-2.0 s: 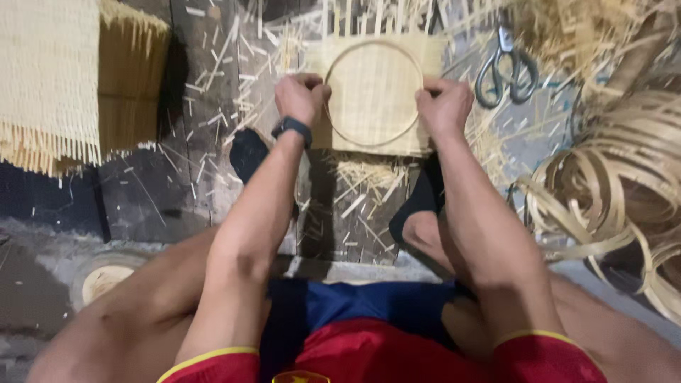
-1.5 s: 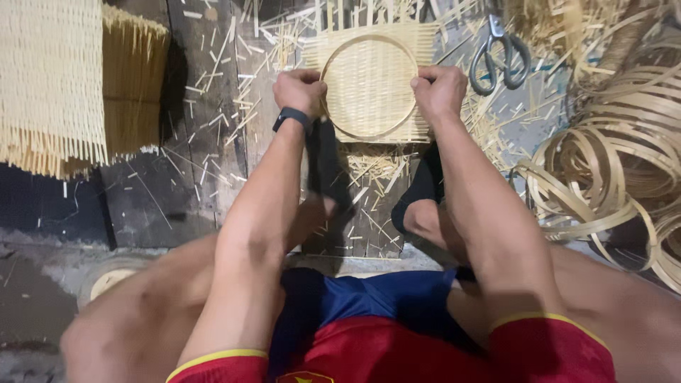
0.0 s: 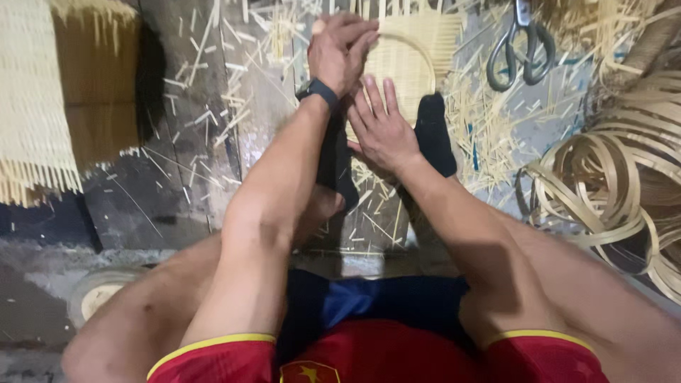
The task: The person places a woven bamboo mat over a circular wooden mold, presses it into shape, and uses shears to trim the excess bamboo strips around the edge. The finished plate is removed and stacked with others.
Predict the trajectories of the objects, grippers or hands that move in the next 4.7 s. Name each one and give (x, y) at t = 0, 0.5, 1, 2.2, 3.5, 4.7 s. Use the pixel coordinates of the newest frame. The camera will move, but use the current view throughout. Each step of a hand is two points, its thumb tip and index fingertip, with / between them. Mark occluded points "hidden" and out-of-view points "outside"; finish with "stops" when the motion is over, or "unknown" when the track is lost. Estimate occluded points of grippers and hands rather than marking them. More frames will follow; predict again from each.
woven bamboo mat: (392, 70) (395, 73) (378, 89) (382, 89) hidden hidden
thin bamboo ring: (385, 83) (387, 85) (382, 88) (384, 90) hidden (395, 104)
large metal shears: (521, 34) (521, 34) (521, 34) (521, 34) (485, 139) (459, 88)
left hand: (375, 37)/(374, 26) (377, 35)/(378, 23) (374, 30)/(374, 25) (343, 48)/(326, 22) (397, 143)/(405, 84) (400, 139)/(415, 84)
right hand: (350, 147)/(352, 105) (350, 144)/(351, 103) (382, 60)/(391, 18) outside (470, 153)/(494, 155) (472, 111)/(483, 109)

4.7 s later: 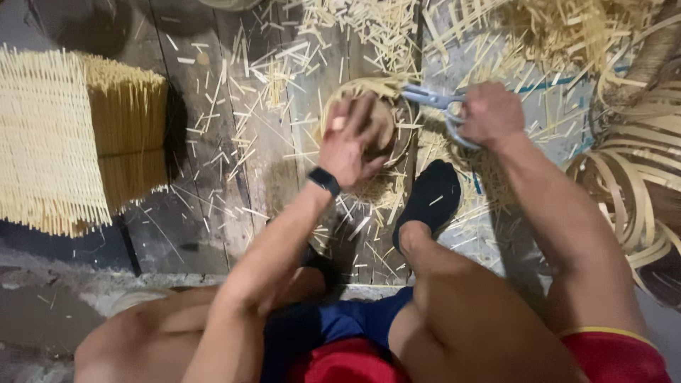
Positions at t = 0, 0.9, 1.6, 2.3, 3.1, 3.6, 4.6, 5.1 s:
thin bamboo ring: (369, 126) (365, 128) (362, 131) (363, 132) (368, 137) (374, 131) (379, 138) (377, 137)
round wooden mold: (368, 126) (367, 130) (364, 133) (366, 135) (369, 139) (371, 138) (374, 144) (374, 138)
large metal shears: (442, 104) (439, 109) (417, 106) (419, 108) (431, 101) (500, 83) (495, 86) (495, 86)
left hand: (381, 157)/(382, 107) (382, 165)/(371, 107) (383, 165)/(359, 105) (380, 165)/(360, 105) (361, 177)/(392, 127) (373, 170)/(378, 107) (339, 101)/(334, 97) (334, 129)/(331, 129)
right hand: (458, 125)/(471, 121) (451, 111)/(465, 104) (440, 119)/(457, 117) (437, 120)/(455, 97) (443, 113)/(469, 111) (494, 109)/(528, 87) (413, 142)/(422, 141) (417, 140)/(416, 142)

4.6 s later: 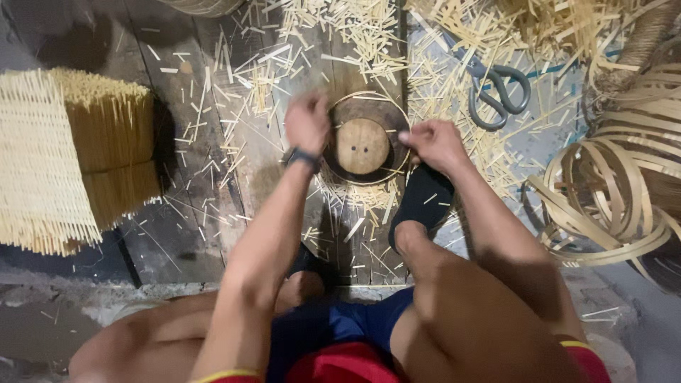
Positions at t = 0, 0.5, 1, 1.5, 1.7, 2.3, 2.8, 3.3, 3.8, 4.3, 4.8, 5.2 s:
woven bamboo mat: hidden hidden hidden (375, 94) (337, 111) (329, 70) outside outside outside stops
thin bamboo ring: (365, 138) (364, 136) (364, 127) (373, 101) (337, 111) (329, 70) outside outside outside stops
round wooden mold: (364, 141) (363, 135) (365, 127) (383, 109) (408, 117) (492, 112) (489, 103) (492, 105) (358, 111) (351, 123) hidden hidden
woven bamboo mat: (36, 157) (36, 157) (36, 157) (36, 157) (36, 157) (36, 157) (36, 157) (36, 157) (36, 157) (39, 161) (320, 99) (349, 122)
left hand: (323, 100)/(318, 96) (322, 129)/(318, 129) (343, 151)/(344, 152) (347, 115)/(349, 95) (293, 81)/(309, 94) (357, 136)/(357, 103) outside outside (309, 105)/(307, 94) (91, 169)/(25, 160) (324, 174)/(330, 162) (310, 135)/(290, 127)
right hand: (403, 138)/(412, 135) (406, 136)/(405, 138) (394, 151)/(400, 160) (376, 132)/(399, 94) (432, 123)/(424, 84) (462, 116)/(510, 76) (457, 120)/(507, 76) (461, 123)/(511, 76) (384, 109)/(383, 99) (409, 124)/(407, 127) (420, 114)/(399, 114) (400, 128)/(401, 116)

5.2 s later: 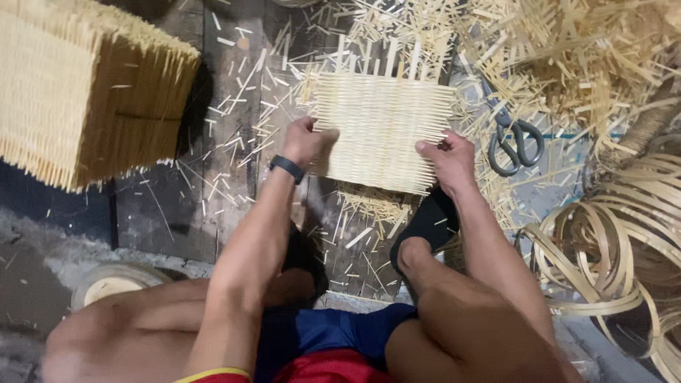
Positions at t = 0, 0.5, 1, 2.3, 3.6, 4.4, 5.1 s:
thin bamboo ring: hidden hidden outside (432, 149) (393, 129) (394, 133) (390, 137)
left hand: (336, 133)/(316, 122) (315, 120)/(296, 107) (308, 101)/(295, 83) (367, 72)/(357, 102) (342, 112)/(337, 101) (346, 124)/(340, 107) (347, 139)/(338, 126)
right hand: (421, 148)/(424, 138) (558, 148)/(585, 132) outside (558, 96)/(544, 148) (455, 124)/(465, 115) (442, 127)/(448, 110) (432, 127)/(437, 125)

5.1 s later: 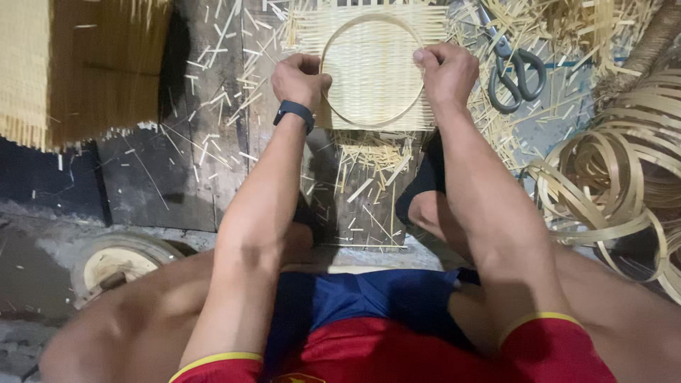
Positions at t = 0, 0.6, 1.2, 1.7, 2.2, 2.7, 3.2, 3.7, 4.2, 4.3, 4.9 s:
large metal shears: (507, 60) (507, 60) (507, 60) (507, 60) (507, 60) (507, 60) (507, 60) (507, 60) (502, 76) (489, 82) (480, 87)
woven bamboo mat: (368, 68) (368, 68) (368, 68) (378, 43) (375, 45) (378, 36) (365, 57) (433, 88) hidden hidden hidden
thin bamboo ring: (373, 70) (371, 76) (369, 85) (383, 67) (376, 74) (373, 70) (363, 79) (410, 70) hidden hidden hidden
left hand: (326, 77)/(315, 63) (324, 75)/(315, 69) (321, 79)/(314, 74) (371, 6)/(368, 0) (368, 11)/(366, 18) (351, 5)/outside (322, 43)/(323, 56) (392, 64)/(389, 27) (372, 100)/(351, 69) (401, 91)/(354, 46) (396, 111)/(397, 53)
right hand: (418, 53)/(424, 51) (417, 57)/(423, 56) (403, 75)/(414, 54) (355, 122)/(350, 76) (390, 13)/(389, 9) outside/(360, 4) (333, 24)/(351, 20) (612, 85)/(628, 69) (499, 101)/(521, 80) (490, 109)/(504, 93) (454, 101)/(451, 115)

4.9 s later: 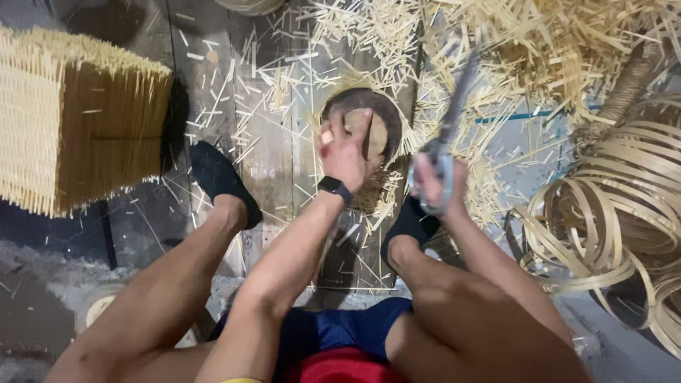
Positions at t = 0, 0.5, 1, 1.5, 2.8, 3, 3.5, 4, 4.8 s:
round wooden mold: (361, 128) (363, 128) (369, 131) (366, 132) (361, 135) (361, 134) (363, 141) (362, 137) (363, 143)
large metal shears: (442, 144) (437, 138) (425, 119) (434, 118) (428, 125) (419, 122) (417, 122) (428, 125) (413, 120)
left hand: (372, 163)/(366, 114) (385, 159)/(363, 111) (368, 171)/(382, 120) (370, 171)/(376, 121) (377, 162)/(348, 110) (377, 161)/(350, 109) (368, 176)/(370, 115) (379, 166)/(358, 111) (359, 176)/(382, 125)
right hand: (416, 157)/(417, 168) (434, 152)/(459, 138) (442, 135)/(463, 123) (448, 135)/(456, 128) (445, 141)/(458, 125) (437, 136)/(454, 121) (443, 136)/(456, 130) (442, 133)/(455, 131) (435, 138)/(449, 118)

